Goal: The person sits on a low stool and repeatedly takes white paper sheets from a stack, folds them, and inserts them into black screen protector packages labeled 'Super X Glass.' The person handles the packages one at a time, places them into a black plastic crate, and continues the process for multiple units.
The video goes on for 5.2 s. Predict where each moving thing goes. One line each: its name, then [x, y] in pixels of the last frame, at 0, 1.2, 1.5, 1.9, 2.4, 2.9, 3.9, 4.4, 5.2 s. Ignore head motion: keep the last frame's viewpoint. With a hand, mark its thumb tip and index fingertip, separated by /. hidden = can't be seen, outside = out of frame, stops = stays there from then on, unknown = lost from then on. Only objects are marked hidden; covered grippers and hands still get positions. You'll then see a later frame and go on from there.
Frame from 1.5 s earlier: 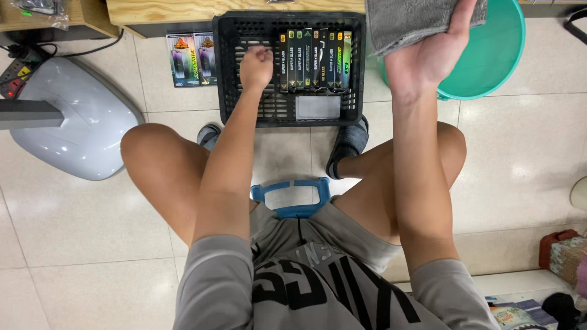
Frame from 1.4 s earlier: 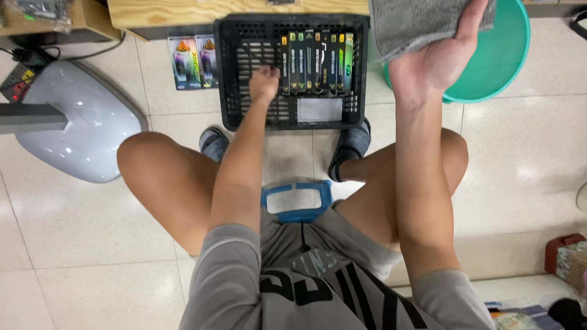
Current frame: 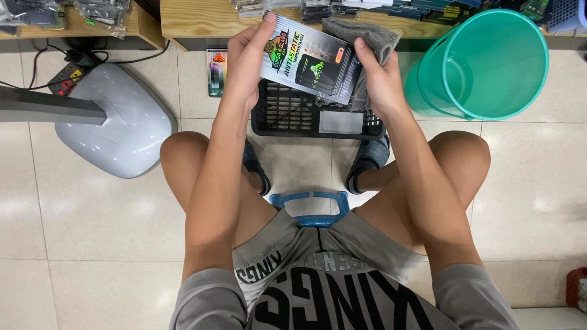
gray cleaning cloth: [369, 46] [330, 52] [372, 36] [411, 41] [353, 76] [385, 47] [351, 63] [322, 63] [382, 51]
black and silver anti-static screen protector box: [308, 60] [319, 78] [338, 85] [340, 76] [311, 47] [336, 70] [318, 46] [311, 65] [322, 66]
left hand: [273, 16]/[265, 50] [306, 43]/[321, 25] [331, 60]/[343, 53] [319, 51]/[341, 32] [261, 18]/[272, 10] [322, 46]/[325, 26] [287, 19]/[272, 19] [290, 30]/[322, 27] [279, 26]/[316, 13]
right hand: [364, 40]/[372, 39] [321, 87]/[326, 32] [359, 47]/[376, 4] [462, 23]/outside [360, 89]/[359, 79] [385, 50]/[365, 39] [324, 71]/[339, 43] [318, 92]/[318, 43] [436, 26]/outside

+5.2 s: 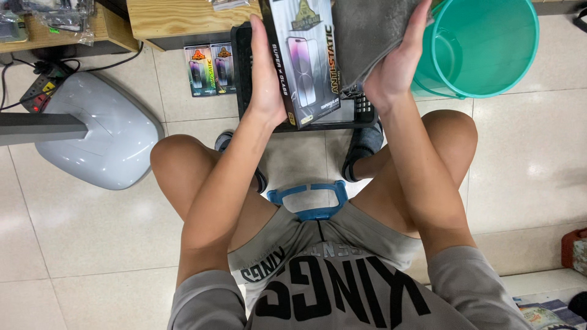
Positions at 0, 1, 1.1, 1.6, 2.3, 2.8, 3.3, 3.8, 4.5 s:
gray cleaning cloth: [369, 39] [339, 45] [335, 64] [347, 40] [354, 40] [273, 87] [339, 54] [276, 47] [347, 40]
black and silver anti-static screen protector box: [306, 57] [276, 38] [279, 38] [317, 68] [287, 41] [262, 28] [259, 30] [281, 60] [309, 53]
left hand: [255, 22]/[295, 3] [237, 0]/outside [237, 10]/[235, 14] [306, 38]/[298, 12] [264, 12]/[251, 13] [227, 14]/[220, 37] outside/[165, 2] [297, 43]/[306, 37] [324, 55]/[314, 33]
right hand: [425, 8]/outside [378, 56]/[351, 34] [347, 80]/[357, 49] [348, 47]/[352, 3] [389, 45]/[381, 22] [289, 111]/[284, 78] [386, 37]/[383, 31] [300, 100]/[286, 58] [361, 40]/[370, 0]

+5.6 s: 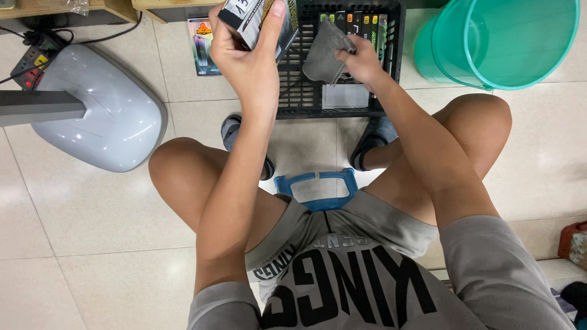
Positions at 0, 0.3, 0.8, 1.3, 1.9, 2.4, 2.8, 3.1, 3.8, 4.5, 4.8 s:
gray cleaning cloth: [327, 53] [334, 39] [330, 26] [325, 62] [502, 41] stops
black and silver anti-static screen protector box: [260, 22] [255, 11] outside [279, 0] [306, 17] [355, 38] outside [336, 0] [333, 6] [348, 11] [342, 10]
left hand: [277, 7]/[260, 7] [271, 5]/outside [287, 0]/outside [296, 2]/outside [317, 22]/[295, 0] [363, 52]/[350, 5] [370, 26]/outside [369, 26]/outside [335, 22]/outside [337, 24]/outside [366, 22]/outside
right hand: [337, 52]/[335, 48] [347, 41]/[349, 37] [317, 66]/[318, 41] [346, 71]/[342, 67] [535, 1]/outside [366, 51]/[361, 26] [362, 28]/[373, 8] [363, 35]/[364, 1] [338, 32]/[357, 8] [355, 23]/[382, 17] [345, 38]/[373, 13]

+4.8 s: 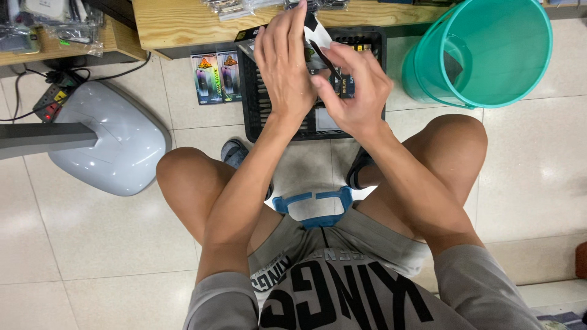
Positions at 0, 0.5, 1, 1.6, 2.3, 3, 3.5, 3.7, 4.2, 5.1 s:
black and silver anti-static screen protector box: [310, 48] [316, 53] [323, 61] [300, 51] [303, 54] [320, 62] [347, 27] [340, 34] [306, 36] [283, 32]
left hand: [336, 55]/[303, 6] [331, 50]/[296, 13] [332, 66]/[333, 34] [344, 69]/[282, 6] [346, 81]/[293, 2] [339, 75]/[338, 42] [345, 58]/[271, 11] [358, 73]/outside [338, 78]/[320, 49] [228, 22]/[276, 10]
right hand: [311, 71]/[333, 50] [323, 63]/[322, 34] [328, 66]/[329, 67] [343, 76]/[341, 71] [337, 76]/[331, 70] [330, 69]/[327, 29] [398, 12]/outside [385, 19]/[365, 7] [352, 45]/[334, 42] [422, 15]/[422, 6]

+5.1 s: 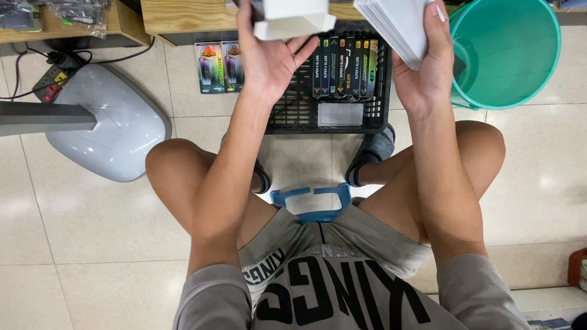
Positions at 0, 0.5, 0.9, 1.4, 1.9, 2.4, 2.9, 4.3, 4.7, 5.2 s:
black and silver anti-static screen protector box: [290, 16] [288, 82] [278, 70] [267, 76] stops
stack of white paper sleeves: [399, 24] [401, 36] [371, 35] [367, 36] [306, 34] [345, 32] [327, 38] [316, 27] stops
left hand: [234, 5]/outside [286, 84]/[270, 80] [270, 69]/[256, 68] [287, 3]/outside [279, 25]/[281, 32] [294, 29]/[290, 34] [327, 33]/[347, 29] [307, 19]/[300, 4] [306, 16]/outside [295, 14]/[285, 7]
right hand: [431, 9]/[431, 0] [428, 17]/[433, 17] [410, 18]/[414, 22] [392, 13]/outside [365, 35]/[369, 15] [349, 37]/[363, 24] [338, 49]/outside [353, 31]/[353, 17] [352, 31]/[356, 15] [363, 26]/[368, 11]

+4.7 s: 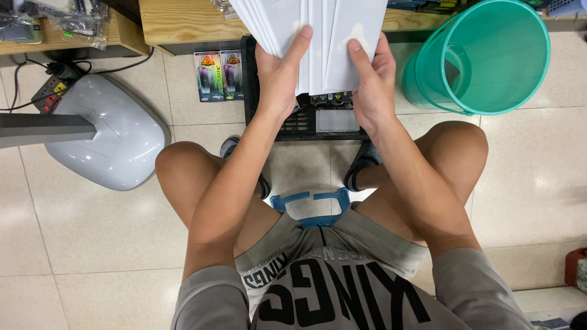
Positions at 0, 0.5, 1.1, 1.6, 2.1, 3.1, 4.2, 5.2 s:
stack of white paper sleeves: [317, 39] [321, 36] [322, 35] [323, 36] [340, 39] [340, 33] [297, 47] [283, 47]
left hand: [308, 28]/[300, 12] [297, 27]/[287, 19] [289, 27]/[283, 19] [301, 29]/[303, 20] [305, 38]/[292, 24] [300, 29]/[298, 19] [305, 26]/[292, 15] [312, 34]/[275, 40]
right hand: [352, 42]/[356, 27] [363, 37]/[367, 22] [367, 34]/[373, 19] [364, 36]/[370, 21] [363, 35]/[369, 21] [373, 34]/[376, 12] [309, 80]/[320, 57] [305, 79]/[307, 54]

